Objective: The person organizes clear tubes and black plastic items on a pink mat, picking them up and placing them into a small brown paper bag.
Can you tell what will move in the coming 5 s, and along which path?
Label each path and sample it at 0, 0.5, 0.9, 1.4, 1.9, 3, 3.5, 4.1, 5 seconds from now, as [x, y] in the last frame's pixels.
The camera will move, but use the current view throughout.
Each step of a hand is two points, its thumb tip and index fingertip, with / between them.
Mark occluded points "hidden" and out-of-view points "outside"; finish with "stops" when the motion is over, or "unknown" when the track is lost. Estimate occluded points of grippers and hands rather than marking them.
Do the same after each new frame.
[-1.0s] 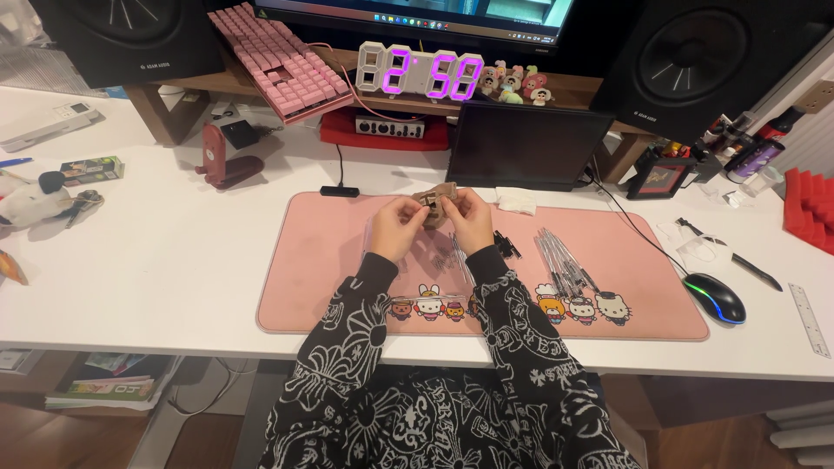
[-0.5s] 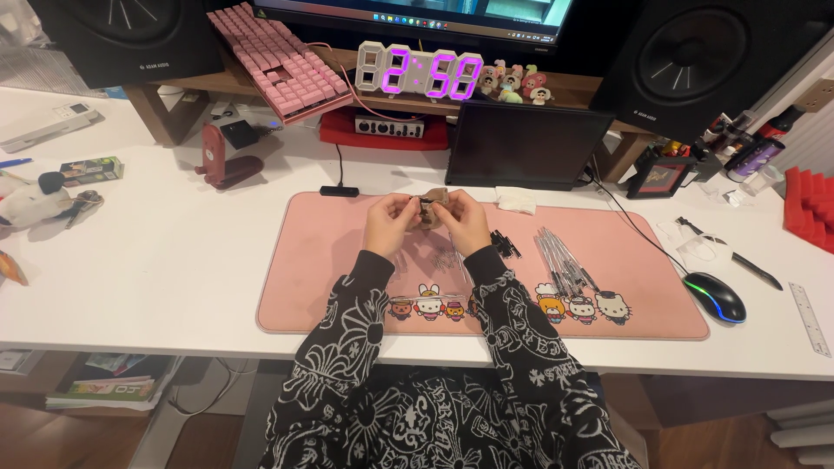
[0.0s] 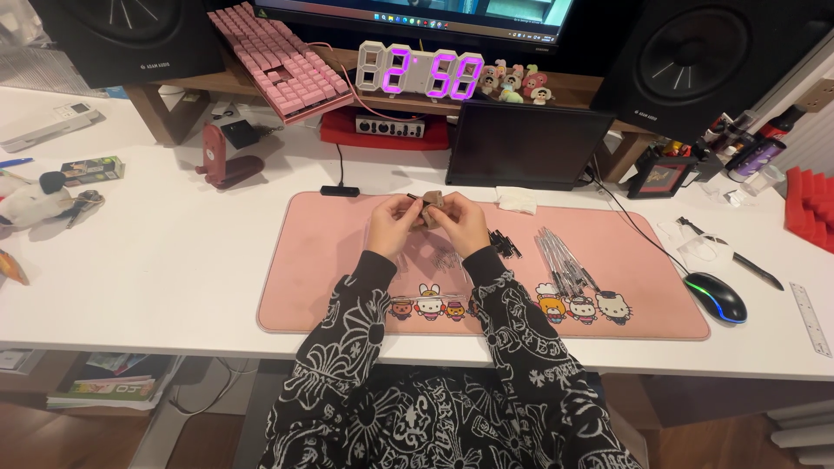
small black plastic piece: [417, 199] [418, 199] [426, 203] [423, 205] [428, 205] [426, 205] [426, 203] [426, 204] [401, 190]
left hand: [424, 201]/[421, 201] [414, 199]/[413, 201] [426, 212]/[425, 208] [426, 213]/[427, 213] [429, 209]/[428, 208] [423, 209]/[424, 207] [424, 209]/[422, 204] [426, 207]/[422, 202] [398, 186]/[396, 186]
right hand: [424, 210]/[430, 204] [434, 201]/[437, 196] [433, 204]/[432, 199] [437, 199]/[433, 203] [437, 199]/[441, 206] [433, 200]/[432, 203] [435, 198]/[436, 206] [436, 198]/[435, 203] [452, 192]/[450, 188]

